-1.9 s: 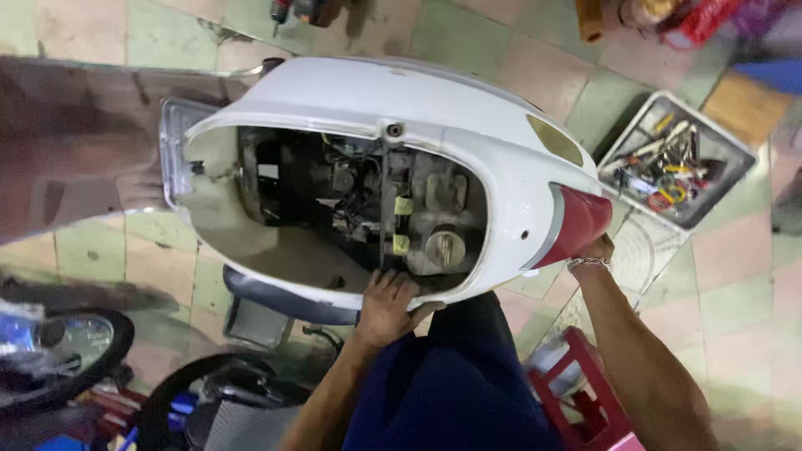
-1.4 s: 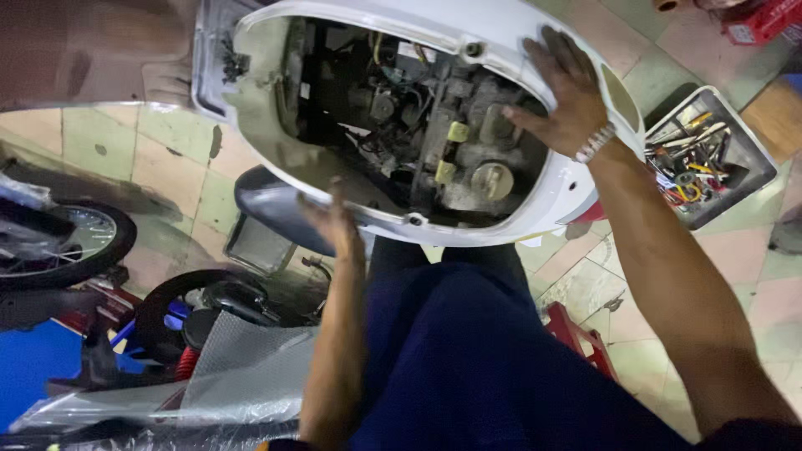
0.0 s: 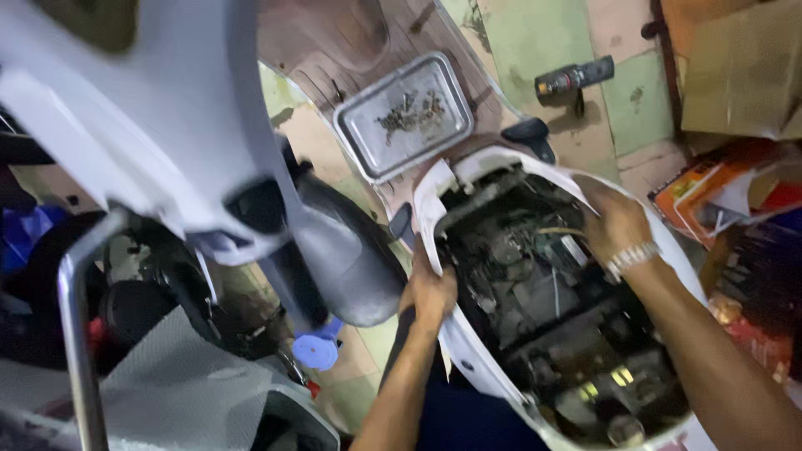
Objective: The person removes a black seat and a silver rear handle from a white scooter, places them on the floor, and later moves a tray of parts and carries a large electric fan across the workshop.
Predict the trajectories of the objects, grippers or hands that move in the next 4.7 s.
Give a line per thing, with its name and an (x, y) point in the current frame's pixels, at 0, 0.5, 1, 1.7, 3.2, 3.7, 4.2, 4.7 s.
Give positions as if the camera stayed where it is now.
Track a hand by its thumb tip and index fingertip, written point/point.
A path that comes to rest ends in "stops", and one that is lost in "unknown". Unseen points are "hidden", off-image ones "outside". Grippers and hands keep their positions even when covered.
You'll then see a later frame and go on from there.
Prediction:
white scooter rear body panel: (564, 313) (561, 295) (560, 298) (559, 286) (564, 279) (557, 289) (554, 288) (548, 292)
left hand: (447, 269)/(418, 236) (445, 274)/(419, 230) (447, 280)/(422, 234) (417, 242)/(431, 246) (422, 249)/(431, 249) (435, 195)/(420, 178) (491, 165)/(488, 156) (480, 164)/(474, 154)
right hand: (590, 209)/(583, 182) (585, 215)/(563, 176) (593, 213)/(571, 172) (568, 197)/(547, 160) (438, 294)/(445, 279) (518, 277)/(553, 244) (636, 266)/(622, 210) (619, 258)/(607, 201)

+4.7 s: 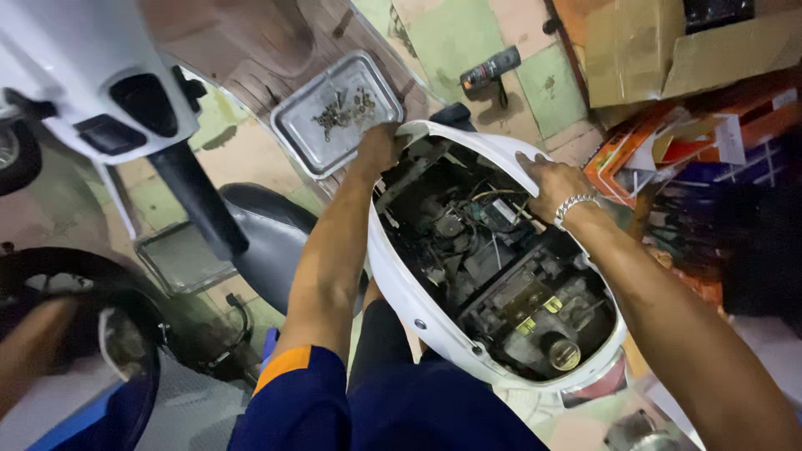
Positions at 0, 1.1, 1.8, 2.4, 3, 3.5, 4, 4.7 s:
black scooter seat: (269, 238) (269, 238) (302, 305) (518, 445) (528, 259) (493, 238) (474, 227) (455, 226)
left hand: (409, 136)/(403, 128) (305, 327)/(309, 326) (266, 340)/(283, 327) outside (479, 417)/(477, 364) (472, 352)/(458, 324) (458, 347)/(455, 332) (317, 317)/(328, 298)
right hand: (539, 199)/(520, 149) (362, 308)/(364, 299) (337, 298)/(373, 279) (611, 421)/(623, 400) (645, 256)/(634, 219) (593, 242)/(575, 225) (594, 251)/(591, 238) outside/(637, 402)

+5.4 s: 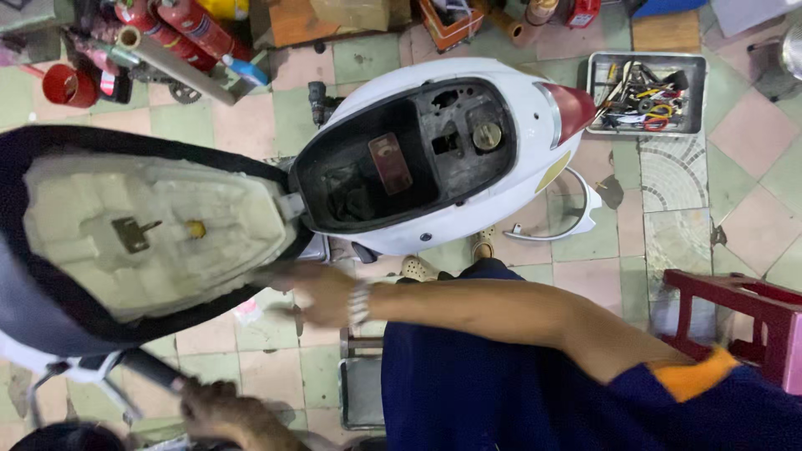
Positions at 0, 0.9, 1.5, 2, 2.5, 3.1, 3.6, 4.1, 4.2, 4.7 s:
silver rear grab handle: (570, 210) (570, 210) (570, 210) (570, 210) (570, 210) (611, 250) (696, 127) (394, 167) (381, 171) (363, 175)
white scooter handlebar with mirror: (81, 363) outside stops
left hand: (181, 388)/(197, 383) (407, 145)/(402, 145) (424, 81)/(416, 70) (513, 177)/(504, 165) (532, 261)/(530, 261) (534, 271)/(528, 268) (500, 262)/(493, 256) (335, 257)/(304, 251) (320, 255)/(280, 251) (278, 210)/(257, 200)
right hand: (287, 304)/(265, 268) (509, 138)/(508, 113) (508, 113)/(516, 96) (556, 220)/(571, 212) (545, 250)/(551, 259) (626, 258)/(622, 258) (651, 220)/(656, 212) (435, 176)/(441, 178) (424, 170)/(430, 175) (427, 205)/(438, 190)

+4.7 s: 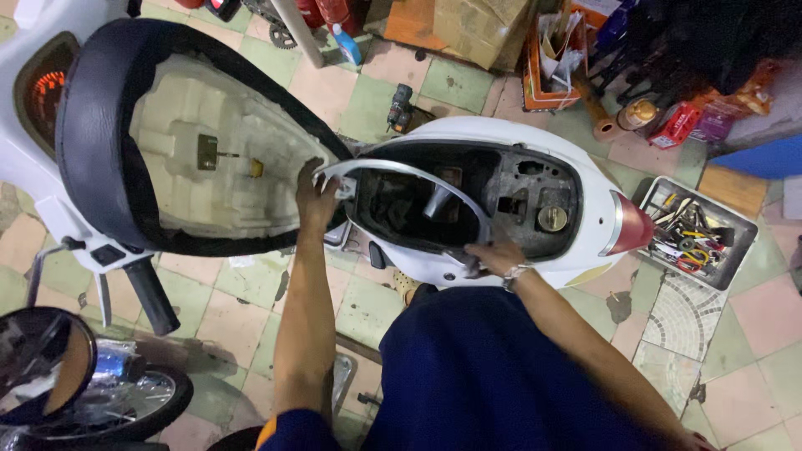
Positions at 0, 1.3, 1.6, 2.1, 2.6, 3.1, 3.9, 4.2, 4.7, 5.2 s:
black scooter seat: (200, 140) (407, 172) (354, 144) (310, 154) (449, 172) (465, 202) (475, 191) (474, 179) (489, 188) (485, 193)
silver rear grab handle: (420, 185) (455, 265) (450, 218) (503, 183) (572, 169) (426, 287) (427, 294) (538, 216) (613, 211) (621, 206)
left hand: (335, 182)/(321, 164) (476, 258)/(440, 231) (412, 242)/(367, 217) (362, 238)/(300, 221) (508, 274)/(531, 251) (540, 302)/(572, 280) (560, 281)/(579, 229) (557, 271)/(549, 214) (563, 276)/(560, 215) (563, 268)/(549, 222)
right hand: (468, 241)/(482, 231) (460, 261)/(466, 255) (461, 244)/(459, 250) (504, 293)/(508, 281) (486, 288)/(497, 277) (466, 297)/(466, 270) (514, 228)/(515, 210) (523, 219)/(516, 227) (621, 227)/(601, 232) (621, 238)/(614, 229)

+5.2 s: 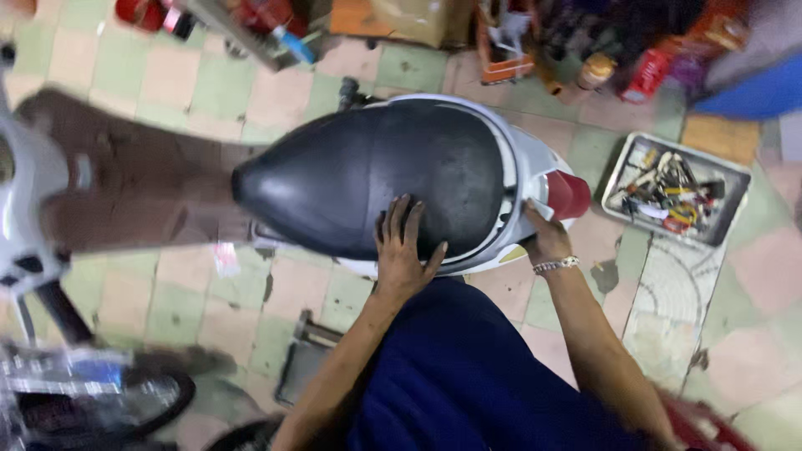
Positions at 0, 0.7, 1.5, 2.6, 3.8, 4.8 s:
black scooter seat: (376, 182) (349, 186) (337, 174) (360, 179) (90, 208) (188, 194)
silver rear grab handle: (526, 175) (405, 163) (382, 123) (393, 142) (269, 266) (251, 344)
left hand: (447, 248)/(421, 204) (380, 285)/(362, 262) (415, 261)/(398, 250) (423, 211)/(401, 200) (306, 305)/(305, 309) (288, 375)/(285, 379)
right hand: (527, 208)/(524, 200) (409, 195)/(423, 186) (419, 114)/(426, 113) (501, 168)/(489, 172) (126, 268)/(131, 250) (68, 210)/(87, 206)

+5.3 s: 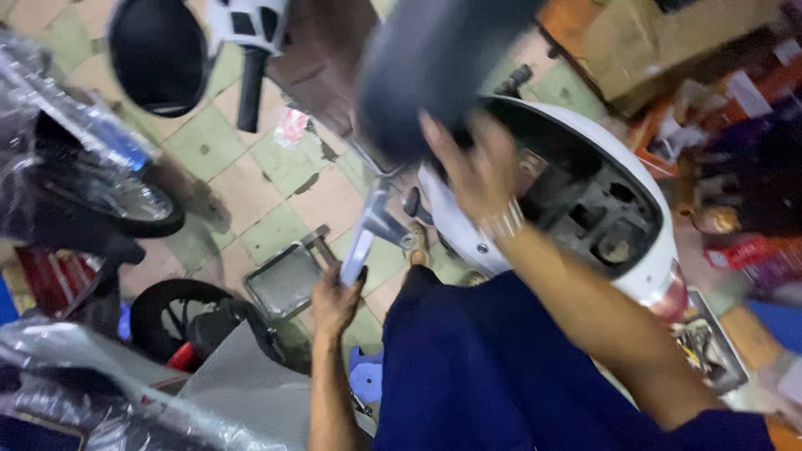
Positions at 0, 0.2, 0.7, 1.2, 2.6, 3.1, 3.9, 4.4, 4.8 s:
black scooter seat: (445, 63) (554, 159) (543, 181) stops
silver rear grab handle: (373, 225) (374, 231) (371, 183) (371, 97) (387, 78) stops
white scooter handlebar with mirror: (244, 23) (244, 23) (244, 23) (244, 23) (244, 23) outside outside outside outside
left hand: (366, 271)/(355, 271) (369, 272)/(354, 271) (372, 213)/(361, 219) (409, 126)/(396, 126) (301, 51)/(246, 57) (241, 16)/outside (224, 4)/outside outside outside
right hand: (439, 133)/(450, 133) (601, 270)/(587, 263) (521, 312)/(510, 311) (469, 184)/(472, 183) (503, 174)/(488, 185) (494, 162)/(481, 171) (489, 162)/(480, 169) outside outside

